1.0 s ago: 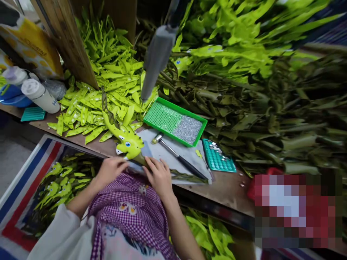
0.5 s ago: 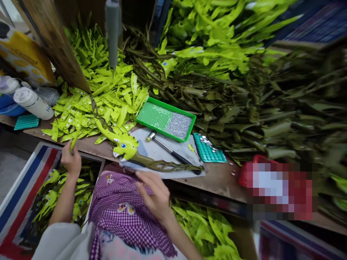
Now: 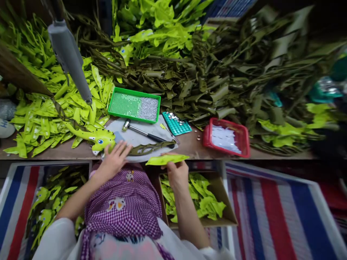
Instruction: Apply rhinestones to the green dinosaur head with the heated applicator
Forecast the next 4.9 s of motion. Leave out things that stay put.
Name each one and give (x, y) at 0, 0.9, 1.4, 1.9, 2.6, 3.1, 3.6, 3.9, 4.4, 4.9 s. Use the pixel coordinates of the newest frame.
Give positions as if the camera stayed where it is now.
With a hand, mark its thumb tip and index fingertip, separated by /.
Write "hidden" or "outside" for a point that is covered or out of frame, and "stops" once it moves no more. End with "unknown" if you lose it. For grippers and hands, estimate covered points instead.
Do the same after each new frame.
green dinosaur head with long olive strip: (104, 141) (105, 137) (107, 137) (108, 137) (105, 142) (104, 144) (105, 143) (96, 142) (99, 144) (101, 143)
narrow lime-green plastic piece: (167, 159) (149, 151) (149, 151) (146, 148) hidden hidden hidden (144, 152) stops
left hand: (125, 159)/(131, 146) (119, 154)/(128, 147) (120, 155)/(129, 147) (120, 154)/(129, 148) (138, 154)/(138, 156) (138, 154)/(139, 156) (131, 159)/(133, 162) (115, 165)/(117, 162) (23, 128)/(20, 123) (16, 134)/(14, 129)
right hand: (162, 163)/(165, 158) (149, 157)/(152, 152) (155, 156)/(153, 151) (156, 149)/(153, 151) (142, 153)/(141, 148) (134, 151)/(139, 151) (134, 151)/(135, 148) (106, 137)/(101, 133) (105, 154)/(102, 153) (108, 157)/(104, 155)

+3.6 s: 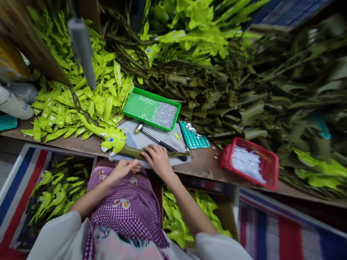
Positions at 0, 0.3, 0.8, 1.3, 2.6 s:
green dinosaur head with long olive strip: (115, 140) (108, 139) (109, 141) (110, 140) (112, 140)
left hand: (139, 162)/(140, 165) (121, 165)/(123, 162) (41, 112)/(39, 106) (34, 117)/(33, 111) (85, 68)/(85, 66)
right hand: (143, 154)/(144, 152) (119, 135)/(115, 131) (113, 152)/(110, 150) (116, 155)/(112, 153) (127, 144)/(123, 142)

